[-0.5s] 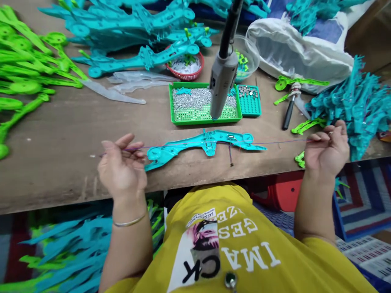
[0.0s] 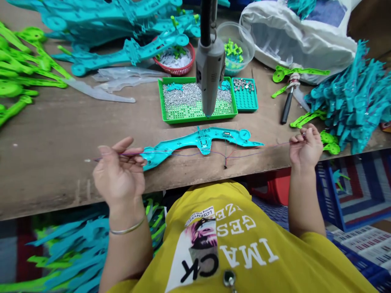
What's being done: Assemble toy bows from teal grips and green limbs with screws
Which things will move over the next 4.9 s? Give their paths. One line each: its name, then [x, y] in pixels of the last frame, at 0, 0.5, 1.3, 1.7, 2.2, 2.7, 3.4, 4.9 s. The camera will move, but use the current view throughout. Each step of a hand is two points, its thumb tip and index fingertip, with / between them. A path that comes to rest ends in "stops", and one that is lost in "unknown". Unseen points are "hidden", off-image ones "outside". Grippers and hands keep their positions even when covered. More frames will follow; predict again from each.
thin red and black wire: [215, 153] [265, 136] [208, 144] [205, 144] [204, 145] [204, 141] [205, 139] [205, 142]
left hand: [91, 141]/[129, 142] [313, 160]/[294, 171] [209, 149]/[211, 143] [202, 147]/[204, 147] [196, 146]/[198, 146] [192, 152]/[192, 150] [195, 145]/[194, 147] [198, 150]/[198, 154]
right hand: [309, 127]/[311, 126] outside [205, 145]/[210, 138] [202, 151]/[203, 144] [215, 144]/[213, 145] [219, 133]/[217, 138] [217, 135]/[213, 139] [214, 141]/[208, 145]

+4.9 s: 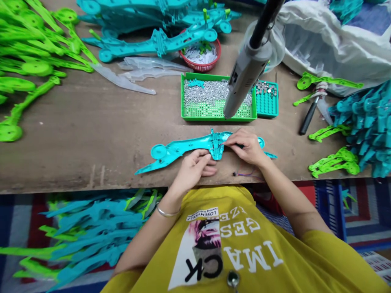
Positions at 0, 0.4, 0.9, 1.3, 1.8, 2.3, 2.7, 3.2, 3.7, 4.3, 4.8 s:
thin red and black wire: [220, 144] [220, 144] [220, 143] [215, 145] [211, 144] [209, 150] [210, 149] [210, 149] [207, 148] [195, 153] [194, 151]
left hand: [214, 152]/[211, 154] [213, 151]/[208, 150] [209, 148]/[208, 150] [204, 145]/[205, 147] [197, 148]/[198, 150] [198, 154]/[198, 154] [198, 152]/[197, 153] [199, 152]/[199, 154] [192, 149]/[192, 151] [151, 152]/[149, 149] [150, 150]/[147, 147]
right hand: [229, 144]/[222, 147] [227, 143]/[222, 146] [225, 141]/[222, 140] [220, 146]/[217, 146] [229, 141]/[222, 134] [223, 147]/[217, 137] [222, 148]/[216, 137] [223, 149]/[216, 138] [224, 147]/[216, 138] [233, 157]/[240, 159] [238, 165]/[236, 166]

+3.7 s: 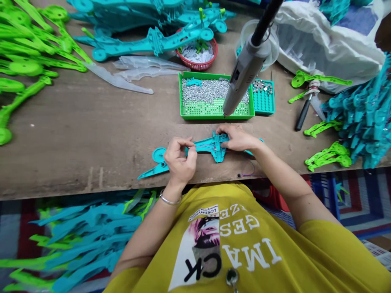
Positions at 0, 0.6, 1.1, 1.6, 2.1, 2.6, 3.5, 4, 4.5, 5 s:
thin red and black wire: [206, 146] [196, 151] [195, 149] [183, 149] [183, 149] [195, 149] [201, 135] [195, 134] [200, 132] [199, 135]
teal plastic bow grip: [217, 145] [217, 147] [217, 147] [218, 146] [223, 143] [234, 145] stops
green plastic bow limb: [21, 98] [21, 98] [21, 98] [21, 98] [21, 98] [21, 98] [10, 103] [126, 123] [160, 140] [160, 145]
left hand: [193, 147]/[193, 149] [151, 152]/[148, 149] [150, 149]/[146, 147] [126, 154]/[121, 152] [132, 158]/[126, 158] [145, 157]/[144, 156] [14, 113]/[3, 130] [127, 140]/[120, 134] [173, 141]/[159, 143] [170, 145]/[144, 137]
right hand: [223, 145]/[215, 136] [233, 153]/[239, 155] [238, 161]/[236, 162] [234, 143]/[231, 144] [236, 142]/[234, 143] [244, 139]/[240, 139] [202, 137]/[202, 139] [197, 136]/[197, 139] [202, 136]/[202, 139] [201, 137]/[202, 141]

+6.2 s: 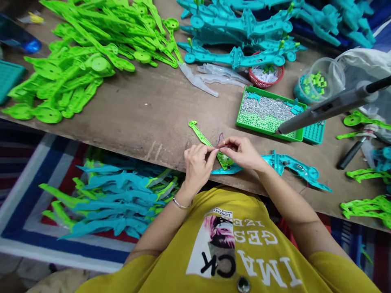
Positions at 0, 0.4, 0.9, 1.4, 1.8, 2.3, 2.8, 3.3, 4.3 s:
thin red and black wire: [221, 142] [223, 143] [218, 142] [216, 146] [219, 146] [219, 147] [214, 151] [211, 149] [204, 145]
green plastic bow limb: [208, 143] [207, 146] [205, 145] [204, 145] [206, 147] [208, 148] [207, 147] [198, 141] [206, 151]
left hand: [216, 150]/[215, 153] [205, 154]/[200, 148] [208, 153]/[199, 144] [211, 152]/[204, 144] [218, 152]/[209, 148] [218, 156]/[208, 147] [220, 157]/[210, 147] [219, 156]/[209, 148] [212, 149]/[202, 144]
right hand: [220, 150]/[218, 149] [218, 148]/[225, 151] [213, 147]/[219, 150] [214, 149]/[218, 151] [218, 151]/[220, 154] [221, 153]/[216, 153] [219, 166]/[211, 156] [202, 152]/[194, 153] [201, 147]/[200, 146]

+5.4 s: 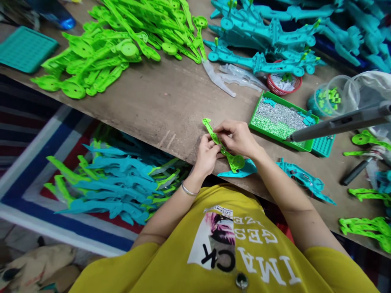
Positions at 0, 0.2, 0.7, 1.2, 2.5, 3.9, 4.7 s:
thin red and black wire: [218, 139] [217, 138] [215, 135] [214, 135] [215, 137] [227, 152] [229, 156]
left hand: [224, 144]/[214, 138] [224, 146]/[214, 136] [223, 145]/[215, 138] [223, 145]/[214, 139] [226, 144]/[215, 138] [228, 153]/[216, 139] [230, 155]/[216, 138]
right hand: [220, 134]/[213, 135] [215, 138]/[207, 139] [217, 136]/[210, 131] [216, 135]/[210, 129] [218, 134]/[210, 127] [230, 160]/[228, 161] [238, 159]/[235, 160]

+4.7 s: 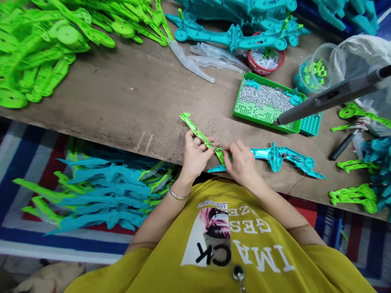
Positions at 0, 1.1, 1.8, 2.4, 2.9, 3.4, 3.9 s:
thin red and black wire: [217, 150] [222, 151] [224, 151] [234, 151] [238, 149] stops
left hand: [217, 148]/[199, 132] [216, 148]/[197, 131] [222, 156]/[218, 134] [227, 167]/[234, 153] [229, 165]/[238, 151] [229, 164]/[240, 153] [228, 165]/[239, 154]
right hand: [226, 151]/[224, 153] [231, 154]/[229, 157] [232, 154]/[229, 155] [239, 151]/[239, 153] [247, 156]/[237, 156] [248, 152]/[242, 153] [249, 153]/[242, 155]

